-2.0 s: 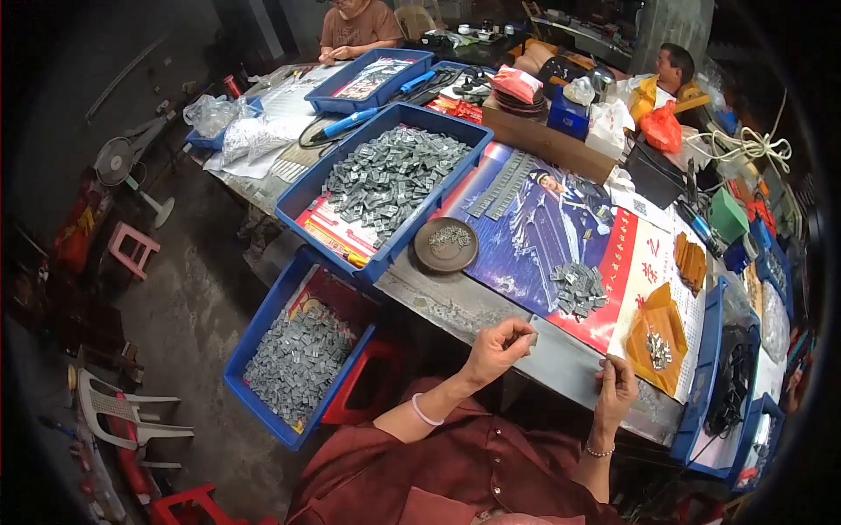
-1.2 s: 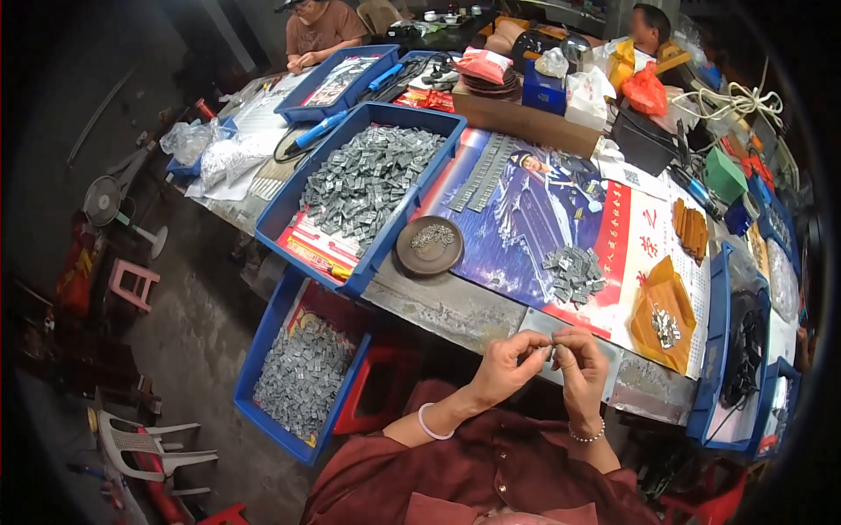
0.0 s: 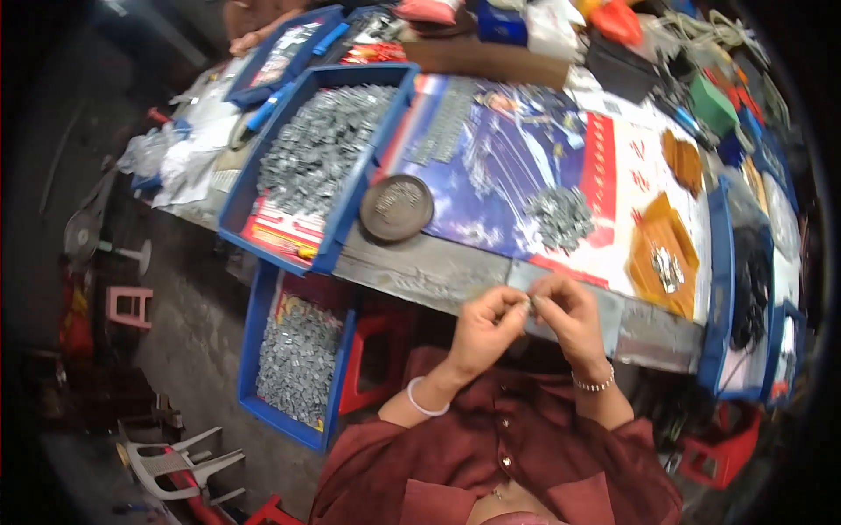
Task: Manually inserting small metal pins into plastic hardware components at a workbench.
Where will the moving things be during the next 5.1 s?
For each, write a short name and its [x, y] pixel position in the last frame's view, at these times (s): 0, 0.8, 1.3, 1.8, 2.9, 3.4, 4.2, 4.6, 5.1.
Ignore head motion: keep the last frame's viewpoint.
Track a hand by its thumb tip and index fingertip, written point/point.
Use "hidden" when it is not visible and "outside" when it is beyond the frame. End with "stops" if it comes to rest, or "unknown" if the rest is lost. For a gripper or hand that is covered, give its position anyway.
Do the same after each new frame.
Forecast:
small grey plastic component: [531, 303] [534, 306] [535, 309] [534, 318] [526, 312] [535, 315] [551, 301] stops
left hand: [523, 307]/[526, 303] [525, 310]/[528, 299] [529, 313]/[528, 309] [526, 313]/[528, 308] [514, 314]/[518, 290] [528, 316]/[529, 297] [540, 306]/[541, 281] [541, 300]/[539, 272] [544, 309]/[545, 277]
right hand: [538, 300]/[538, 299] [545, 304]/[542, 296] [544, 312]/[545, 301] [540, 309]/[542, 307] [538, 310]/[542, 306] [540, 308]/[550, 301] [558, 296]/[562, 286] [569, 287]/[563, 280] [559, 297]/[559, 285]

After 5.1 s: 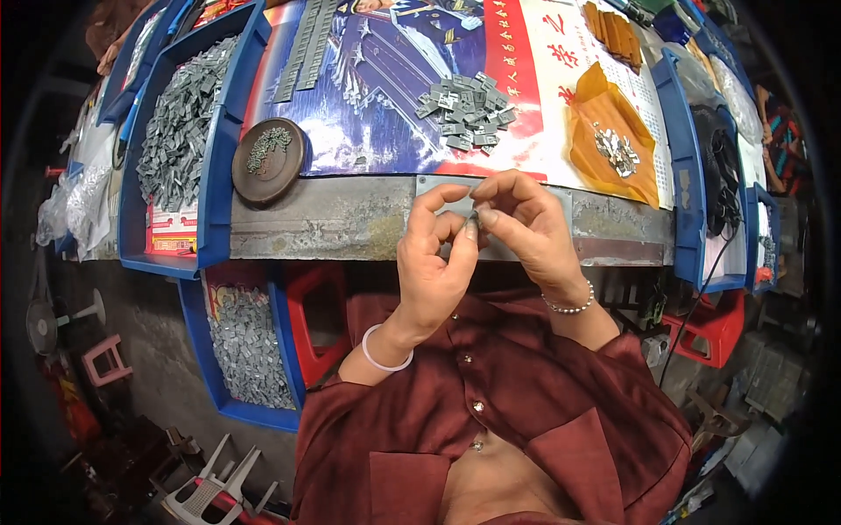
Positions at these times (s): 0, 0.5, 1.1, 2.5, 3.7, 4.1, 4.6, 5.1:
small grey plastic component: [474, 220] [476, 220] [459, 226] [306, 85] [298, 94] [298, 94] hidden hidden
left hand: [471, 230]/[461, 191] [466, 231]/[461, 193] [455, 236]/[441, 188] [350, 206]/[318, 183] [348, 205]/[323, 184] [350, 204]/[329, 184] [336, 211]/[327, 193] [315, 199]/[312, 185]
right hand: [485, 213]/[481, 197] [484, 223]/[483, 203] [490, 218]/[479, 195] [325, 98]/[325, 81] [331, 142]/[318, 119] [304, 141]/[297, 123] [355, 205]/[343, 182] [469, 269]/[458, 253]

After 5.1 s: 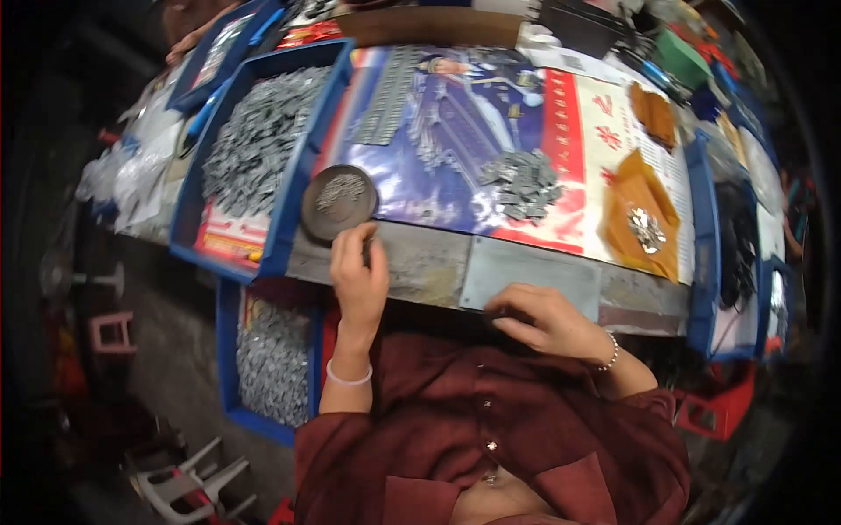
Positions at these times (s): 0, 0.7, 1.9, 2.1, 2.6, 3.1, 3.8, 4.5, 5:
small grey plastic component: hidden hidden hidden hidden hidden [472, 257] [495, 285] [498, 300] [495, 296]
left hand: [374, 244]/[373, 230] [399, 270]/[402, 257] [467, 229]/[467, 207] [473, 196]/[474, 171] [479, 195]/[493, 169] [467, 269]/[471, 233] [488, 298]/[493, 262] [492, 307]/[495, 287] [490, 303]/[493, 282]
right hand: [502, 326]/[495, 311] [502, 331]/[495, 322] [592, 291]/[595, 283] [591, 290]/[593, 282] [593, 295]/[595, 286] [542, 310]/[546, 295] [511, 294]/[492, 300] [515, 291]/[506, 298] [511, 297]/[501, 294]

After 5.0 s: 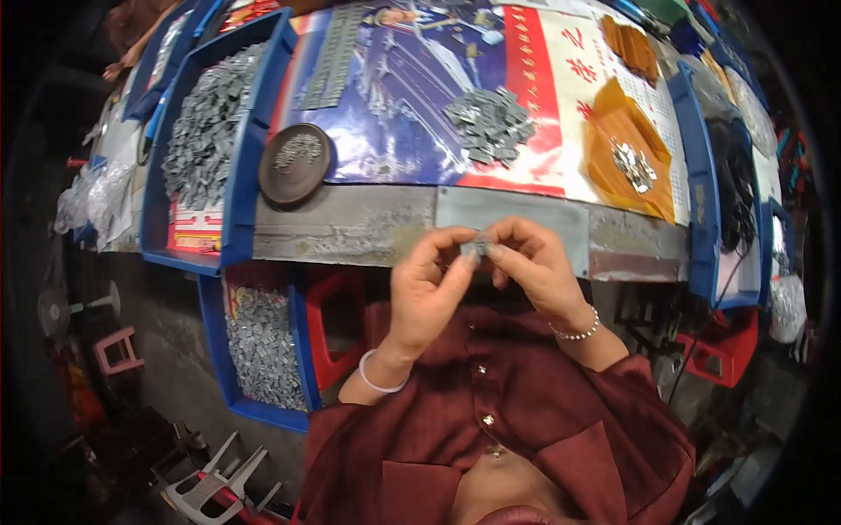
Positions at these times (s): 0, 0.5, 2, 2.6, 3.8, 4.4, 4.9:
small grey plastic component: [476, 248] [482, 255] [489, 259] [488, 257] [471, 253] [469, 255] [456, 262]
left hand: [471, 256]/[471, 232] [478, 261]/[477, 246] [480, 265]/[482, 244] [479, 263]/[482, 241] [471, 262]/[473, 240] [466, 269]/[469, 245] [455, 274]/[458, 251]
right hand: [493, 247]/[483, 244] [491, 260]/[487, 258] [502, 259]/[494, 253] [503, 254]/[495, 251] [488, 260]/[485, 256] [485, 259]/[483, 260] [472, 267]/[468, 264]

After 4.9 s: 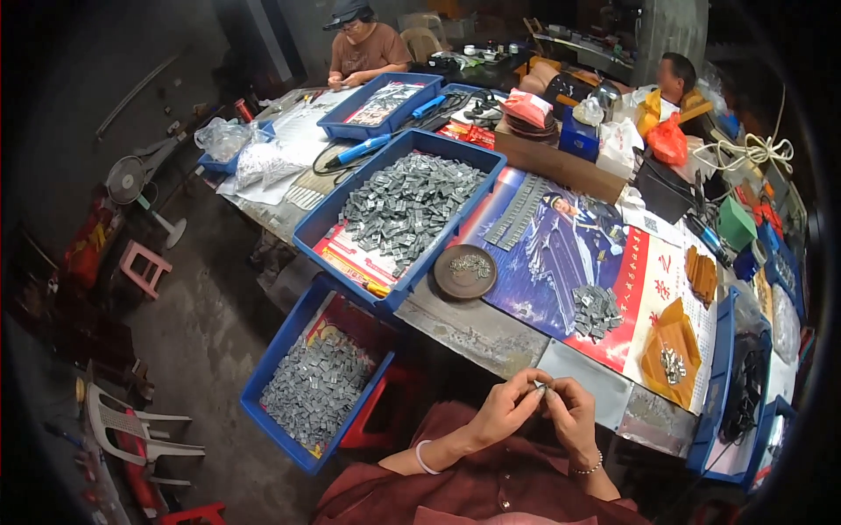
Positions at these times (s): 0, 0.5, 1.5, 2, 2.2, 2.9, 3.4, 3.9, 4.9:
small grey plastic component: [540, 386] [560, 393] [553, 392] [527, 376] [531, 376] [535, 376] [548, 379] [540, 372] [537, 369]
left hand: [538, 392]/[546, 378] [563, 398]/[570, 386] [553, 396]/[561, 384] [529, 378]/[536, 367] [531, 376]/[538, 366] [535, 376]/[543, 368] [548, 383]/[556, 376] [541, 374]/[549, 367] [533, 373]/[542, 365]
right hand: [548, 393]/[545, 392] [567, 401]/[562, 400] [560, 402]/[556, 400] [609, 474]/[606, 466] outside/[571, 500] outside [634, 501]/[642, 481] [586, 425]/[582, 412] [560, 422]/[559, 406]

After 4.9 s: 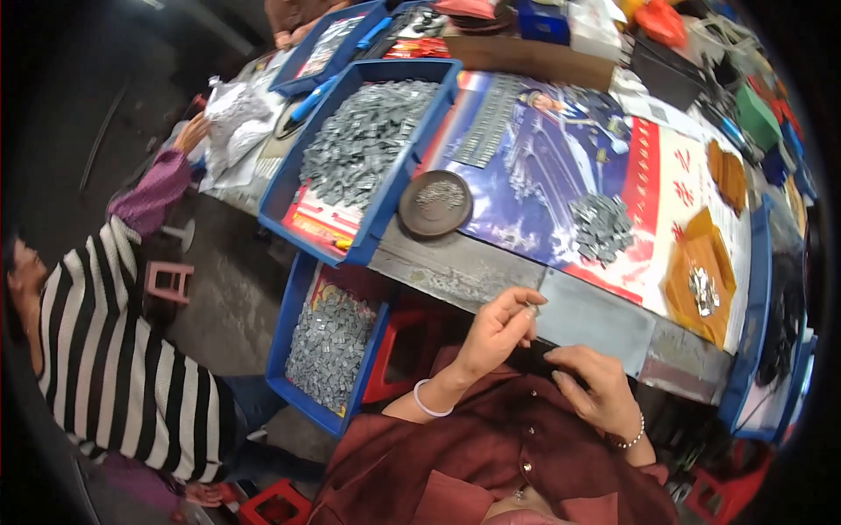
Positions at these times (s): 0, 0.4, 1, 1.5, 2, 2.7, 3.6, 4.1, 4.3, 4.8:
small grey plastic component: [534, 308] [516, 307] [524, 309] [536, 311] [561, 321] [566, 314] [557, 317] [574, 329] stops
small shiny metal pin: hidden hidden hidden hidden [606, 304] [577, 309] [579, 319] [581, 326] [578, 325] hidden
left hand: [528, 313]/[539, 302] [511, 306]/[520, 297] [517, 308]/[525, 300] [532, 315]/[544, 305] [560, 324]/[569, 316] [562, 315]/[565, 311] [555, 322]/[567, 299] [566, 332]/[576, 297] stops
right hand: [562, 377]/[556, 360] [642, 342]/[645, 324] [693, 257]/[700, 262] [693, 257]/[696, 252] [616, 304]/[620, 290] [594, 302]/[589, 295] [599, 328]/[597, 328] [585, 332]/[590, 330] [583, 328]/[587, 329] [580, 325]/[588, 310]

